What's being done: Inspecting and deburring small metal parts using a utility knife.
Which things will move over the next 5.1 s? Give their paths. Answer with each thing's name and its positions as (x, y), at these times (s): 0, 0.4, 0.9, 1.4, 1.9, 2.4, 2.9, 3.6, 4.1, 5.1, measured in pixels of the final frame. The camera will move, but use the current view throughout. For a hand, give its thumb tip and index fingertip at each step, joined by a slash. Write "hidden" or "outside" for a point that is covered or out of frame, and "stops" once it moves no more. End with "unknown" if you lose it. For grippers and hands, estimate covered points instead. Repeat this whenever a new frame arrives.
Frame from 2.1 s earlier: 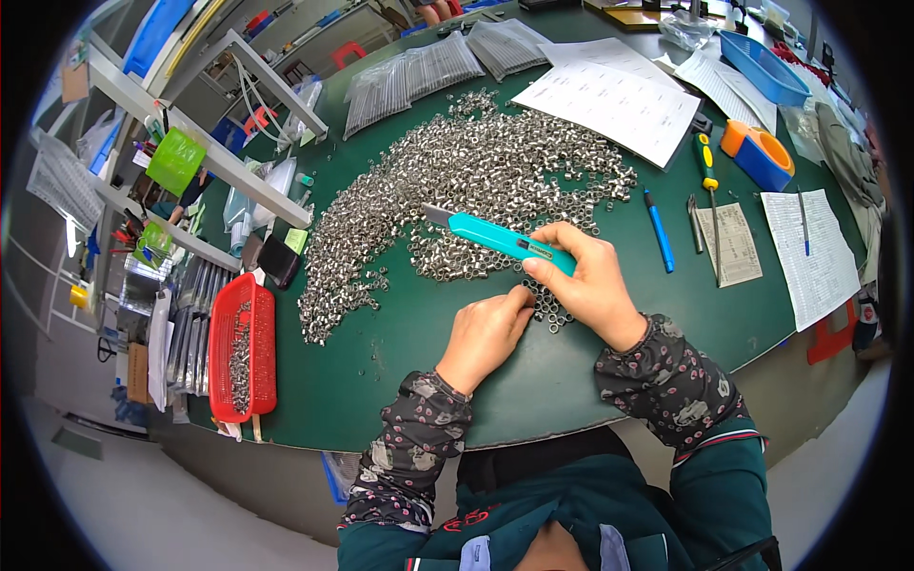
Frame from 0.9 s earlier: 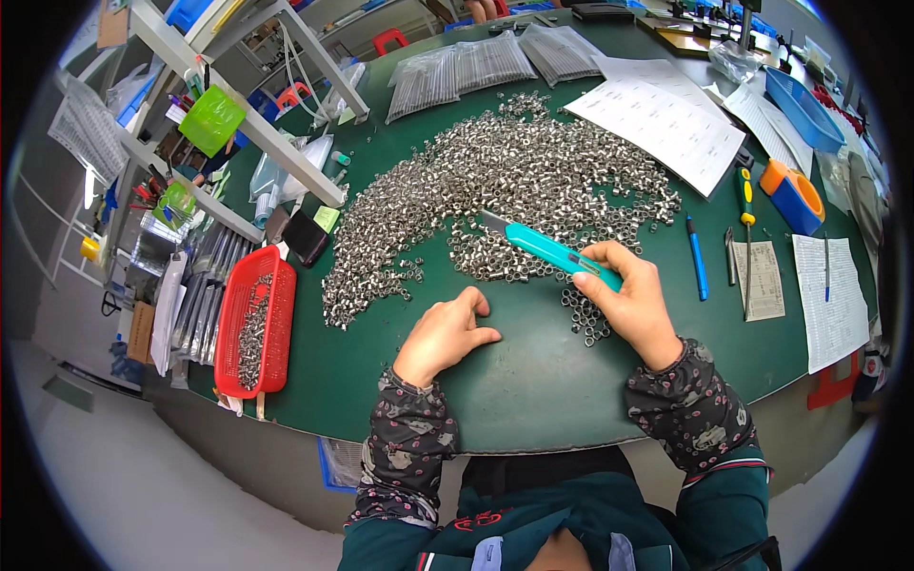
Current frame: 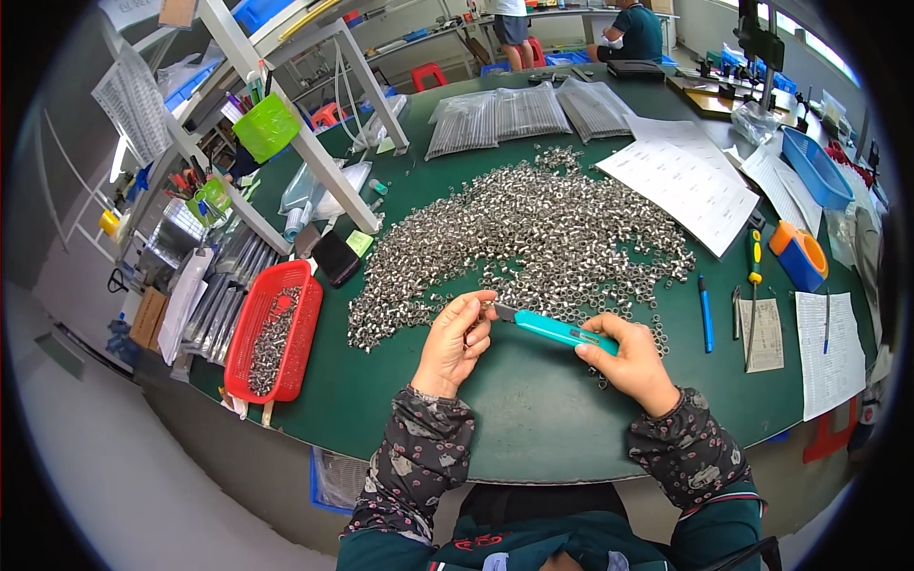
small metal ring: (490, 304) (490, 306) (489, 311) (487, 313) (486, 317) (487, 333) (496, 350) (489, 305) (489, 309) (490, 313)
left hand: (475, 301)/(489, 297) (478, 304)/(489, 302) (478, 302)/(489, 308) (477, 299)/(487, 311) (477, 298)/(486, 317) (481, 312)/(482, 335) (500, 333)/(488, 356) (474, 304)/(481, 302) (480, 309)/(483, 302) (478, 303)/(488, 308)
right hand: (578, 353)/(587, 334) (576, 353)/(582, 341) (576, 353)/(581, 340) (577, 352)/(583, 335) (579, 352)/(585, 334) (580, 356)/(585, 335) (597, 350)/(599, 326) (585, 347)/(591, 329) stops

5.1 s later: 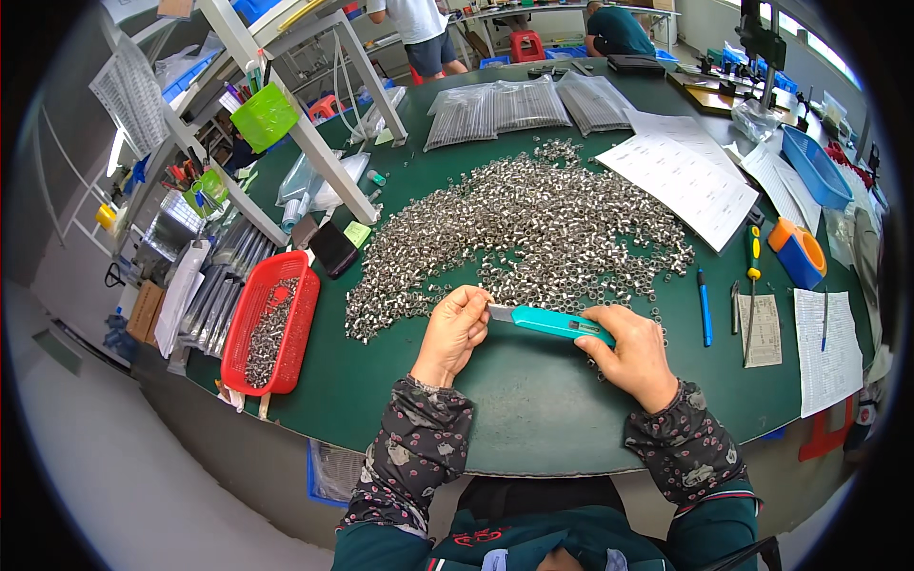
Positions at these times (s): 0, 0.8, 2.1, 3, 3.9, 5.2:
teal utility knife: (553, 323) (561, 354) (551, 324) stops
right hand: (579, 341)/(588, 320) (594, 362)/(594, 336) (581, 344)/(588, 321) stops

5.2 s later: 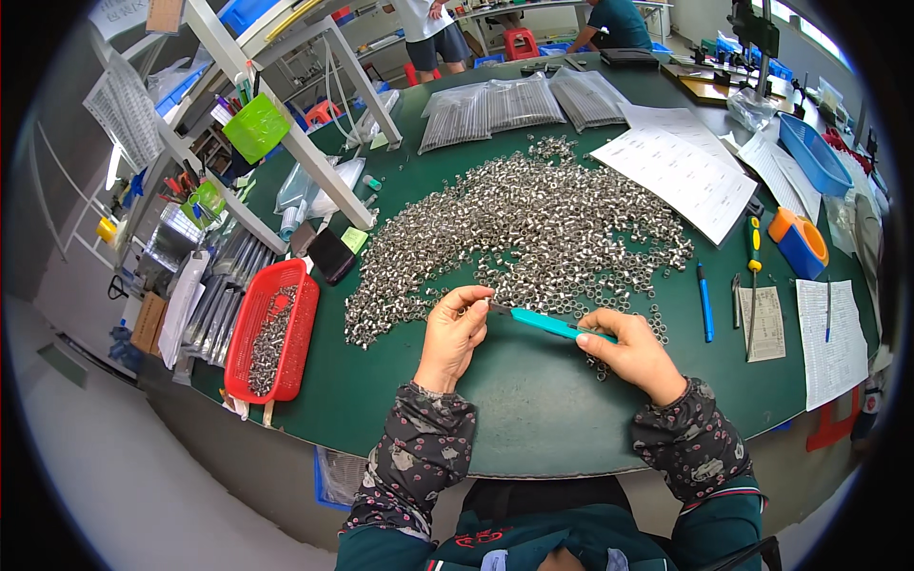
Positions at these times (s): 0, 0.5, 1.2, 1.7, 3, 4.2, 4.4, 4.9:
teal utility knife: (551, 325) (554, 320) (559, 308) (552, 323) (571, 285) (556, 315) (553, 318) (551, 323)
left hand: (482, 303)/(487, 293) (474, 295)/(484, 291) (473, 296)/(482, 287) (479, 302)/(480, 291) (539, 323)/(534, 313) (466, 289)/(482, 286) (472, 290)/(483, 280) (473, 291)/(484, 289)
right hand: (579, 344)/(582, 335) (580, 340)/(586, 318) (585, 331)/(592, 312) (577, 344)/(583, 329) (591, 315)/(600, 297) (579, 339)/(585, 322) (577, 341)/(584, 325) (575, 344)/(580, 330)

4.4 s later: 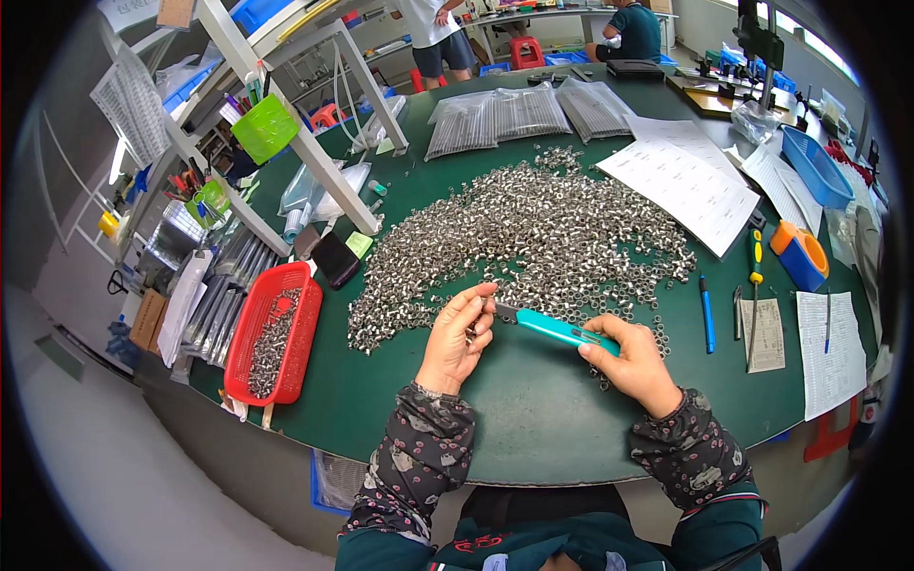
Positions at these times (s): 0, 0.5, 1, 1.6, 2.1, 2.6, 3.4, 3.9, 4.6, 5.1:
small metal ring: (488, 297) (491, 305) (491, 309) (493, 310) (491, 314) (488, 318) (493, 332) (503, 346) (496, 308) (494, 308)
left hand: (477, 298)/(488, 289) (478, 299)/(489, 298) (480, 301)/(491, 303) (483, 301)/(492, 307) (483, 300)/(492, 313) (482, 296)/(491, 318) (492, 317)/(484, 340) (507, 329)/(490, 352) (486, 305)/(493, 310) (483, 309)/(487, 302)
right hand: (580, 351)/(588, 335) (578, 354)/(583, 340) (579, 354)/(583, 341) (582, 351)/(588, 335) (584, 351)/(589, 333) (582, 355)/(588, 336) (588, 355)/(594, 334) (602, 352)/(605, 327) (597, 344)/(604, 324) (583, 351)/(586, 343)

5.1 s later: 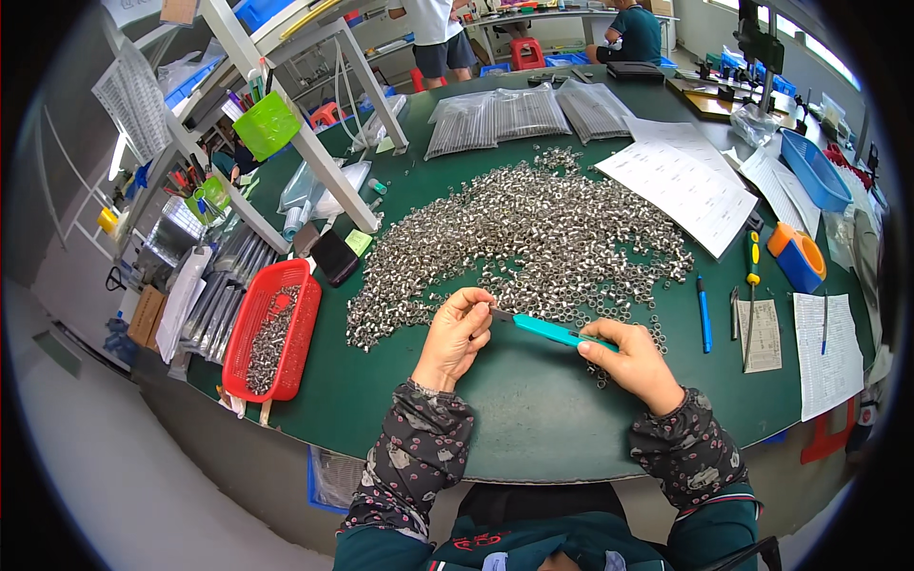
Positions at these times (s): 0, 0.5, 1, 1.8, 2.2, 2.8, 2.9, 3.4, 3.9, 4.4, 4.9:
teal utility knife: (554, 333) (556, 332) (556, 330) (543, 385) (556, 337) (556, 332) (556, 334) (567, 314) (561, 324) (557, 330) (572, 310)
right hand: (581, 349)/(584, 341) (582, 349)/(588, 337) (585, 347)/(592, 329) (581, 388)/(580, 367) (583, 357)/(588, 341) (583, 350)/(586, 346) (583, 350)/(585, 350) (590, 338)/(601, 321) (584, 346)/(592, 332) (582, 350)/(588, 342) (594, 337)/(607, 321)

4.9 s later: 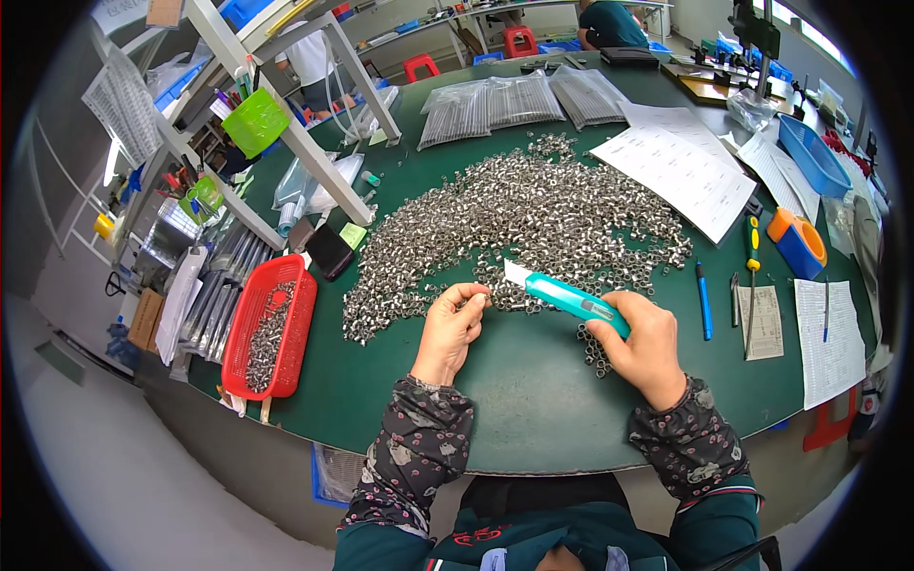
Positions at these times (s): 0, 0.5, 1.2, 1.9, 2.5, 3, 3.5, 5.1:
teal utility knife: (568, 298) (556, 319) (590, 263) (572, 286) (547, 324) (548, 325) (549, 323) (549, 334)
small metal ring: hidden hidden hidden (512, 304) (481, 298) (483, 305) (485, 306) (482, 330)
left hand: (482, 297)/(485, 291) (487, 302)/(489, 296) (554, 326)/(550, 327) (506, 307)/(507, 301) (467, 296)/(478, 293) (470, 296)/(482, 301) (474, 295)/(483, 304) (483, 311)/(476, 332)
right hand: (592, 325)/(604, 309) (582, 342)/(588, 333) (608, 296)/(619, 283) (593, 313)/(605, 300) (572, 346)/(578, 335) (576, 344)/(582, 331) (578, 340)/(586, 323) (581, 347)/(590, 324)

